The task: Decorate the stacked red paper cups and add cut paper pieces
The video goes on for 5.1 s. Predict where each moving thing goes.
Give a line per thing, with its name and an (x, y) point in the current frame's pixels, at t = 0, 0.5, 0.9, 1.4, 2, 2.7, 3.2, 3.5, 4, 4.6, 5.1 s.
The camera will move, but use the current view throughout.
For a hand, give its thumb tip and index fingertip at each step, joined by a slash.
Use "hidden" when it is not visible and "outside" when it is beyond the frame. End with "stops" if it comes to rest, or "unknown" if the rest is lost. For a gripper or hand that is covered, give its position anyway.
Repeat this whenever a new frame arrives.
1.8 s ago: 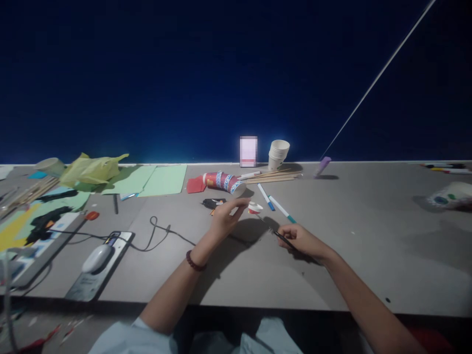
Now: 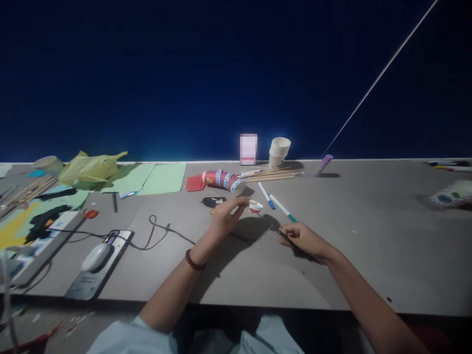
black-handled scissors: (279, 232) (279, 231) (279, 231) (280, 231) (280, 231) (277, 232) (279, 225) (283, 215) (307, 196) stops
white round paper cup bottom: (255, 206) (252, 204) (255, 200) (257, 201) (256, 201) (257, 203) (267, 223) stops
left hand: (245, 205)/(251, 203) (243, 203)/(244, 206) (252, 207)/(252, 208) (251, 208)/(251, 211) (253, 207)/(251, 210) (254, 209)/(252, 215) (254, 208)/(253, 212) (248, 203)/(250, 206) (249, 203)/(248, 205) (249, 205)/(246, 200) (247, 203)/(244, 200)
right hand: (274, 242)/(287, 243) (274, 241)/(288, 241) (273, 241)/(285, 242) (275, 238)/(290, 242) (274, 238)/(288, 242) (272, 240)/(289, 242) (277, 233)/(288, 238) (277, 223)/(285, 230) (303, 206)/(308, 206) (310, 208)/(312, 208) (313, 206)/(314, 204)

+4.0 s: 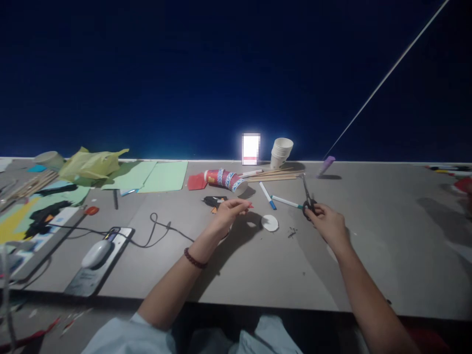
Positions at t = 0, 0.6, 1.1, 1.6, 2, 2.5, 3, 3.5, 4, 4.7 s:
stack of red patterned paper cups: (226, 179) (226, 179) (226, 179) (226, 179) (226, 179) (226, 179) (226, 179) (225, 179) (230, 169) (197, 189)
black hot glue gun: (213, 202) (213, 202) (213, 202) (213, 202) (213, 202) (213, 202) (213, 202) (213, 202) (213, 202) (222, 208)
left hand: (251, 203)/(250, 205) (251, 205)/(247, 200) (249, 203)/(246, 200) (248, 202)/(246, 200) (252, 205)/(250, 204) (249, 203)/(250, 199) (237, 199)/(239, 193) (236, 195)/(237, 191) (224, 183)/(225, 185) (180, 177)/(213, 171)
right hand: (304, 208)/(309, 208) (311, 209)/(313, 209) (314, 207)/(315, 206) (314, 209)/(316, 209) (290, 211)/(287, 207) (248, 204)/(249, 204) (256, 203)/(252, 206) (236, 188)/(244, 173) (240, 189)/(245, 174) (223, 213)/(230, 215)

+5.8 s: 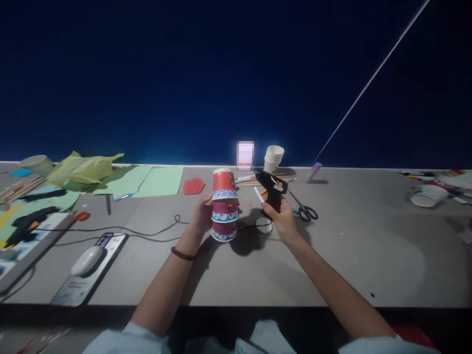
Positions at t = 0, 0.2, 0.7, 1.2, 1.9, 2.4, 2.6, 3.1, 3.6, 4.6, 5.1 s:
black hot glue gun: (271, 185) (285, 188) (255, 181) (255, 184) (255, 183) (255, 184) stops
left hand: (213, 195)/(236, 192) (215, 193)/(235, 195) (209, 186)/(227, 186) (216, 191)/(233, 194) (219, 193)/(235, 195) (220, 192)/(234, 194) stops
right hand: (262, 201)/(264, 195) (263, 202)/(265, 200) (246, 198)/(249, 199) (246, 194)/(255, 209) (247, 195)/(245, 200) (247, 196)/(244, 200) (247, 197)/(246, 202) (248, 197)/(251, 209) (248, 198)/(245, 198) stops

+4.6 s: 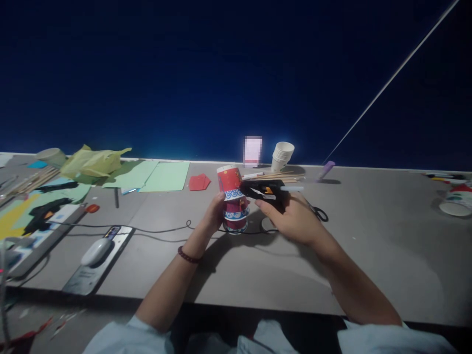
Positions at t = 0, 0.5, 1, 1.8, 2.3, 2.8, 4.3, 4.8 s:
stack of red patterned paper cups: (233, 199) (233, 198) (234, 199) (234, 199) (233, 198) (233, 198) (205, 191) (219, 198)
black hot glue gun: (265, 189) (264, 189) (265, 188) (265, 187) (264, 188) (264, 190) (246, 193) (242, 201)
left hand: (226, 191)/(238, 193) (225, 189)/(237, 191) (228, 192)/(240, 193) (229, 191)/(240, 193) (226, 190)/(238, 192) (227, 191)/(238, 190) (184, 182)/(211, 170) (200, 187)/(227, 184)
right hand: (257, 200)/(251, 193) (257, 201)/(251, 195) (258, 198)/(251, 190) (259, 198)/(254, 199) (258, 200)/(252, 192) (258, 201)/(252, 195) (243, 193)/(242, 199) (232, 204)/(238, 209)

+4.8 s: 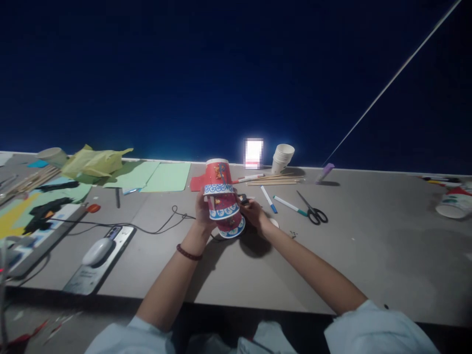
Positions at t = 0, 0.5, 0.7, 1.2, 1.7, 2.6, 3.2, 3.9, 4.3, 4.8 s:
stack of red patterned paper cups: (222, 199) (222, 197) (221, 195) (221, 194) (227, 194) (232, 198) (237, 203) (242, 208) stops
small red paper piece: hidden hidden hidden (260, 201) (259, 201) (271, 183) (260, 192) (254, 193) stops
left hand: (204, 187)/(229, 185) (204, 186)/(228, 182) (205, 185)/(227, 182) (205, 184)/(227, 181) (212, 183)/(232, 184) (218, 191)/(236, 188) unknown
right hand: (233, 204)/(239, 209) (231, 209)/(234, 214) (233, 212)/(239, 220) (262, 204)/(258, 203) (261, 204)/(256, 205) (270, 182)/(270, 180) (258, 193)/(259, 190) (256, 192)/(257, 191) stops

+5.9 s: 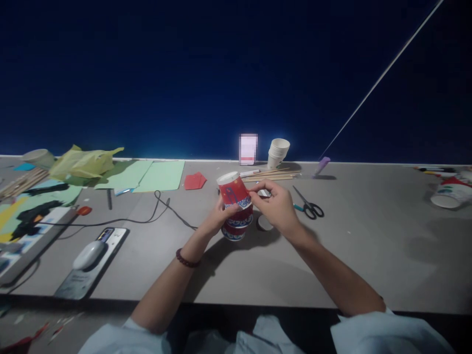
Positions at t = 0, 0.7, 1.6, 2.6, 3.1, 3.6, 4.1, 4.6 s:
stack of red patterned paper cups: (236, 206) (236, 205) (236, 206) (236, 196) stops
left hand: (238, 205)/(240, 190) (236, 205)/(240, 191) (224, 194)/(241, 194) (234, 198)/(230, 182) (235, 197)/(229, 181) (239, 199)/(228, 181) stops

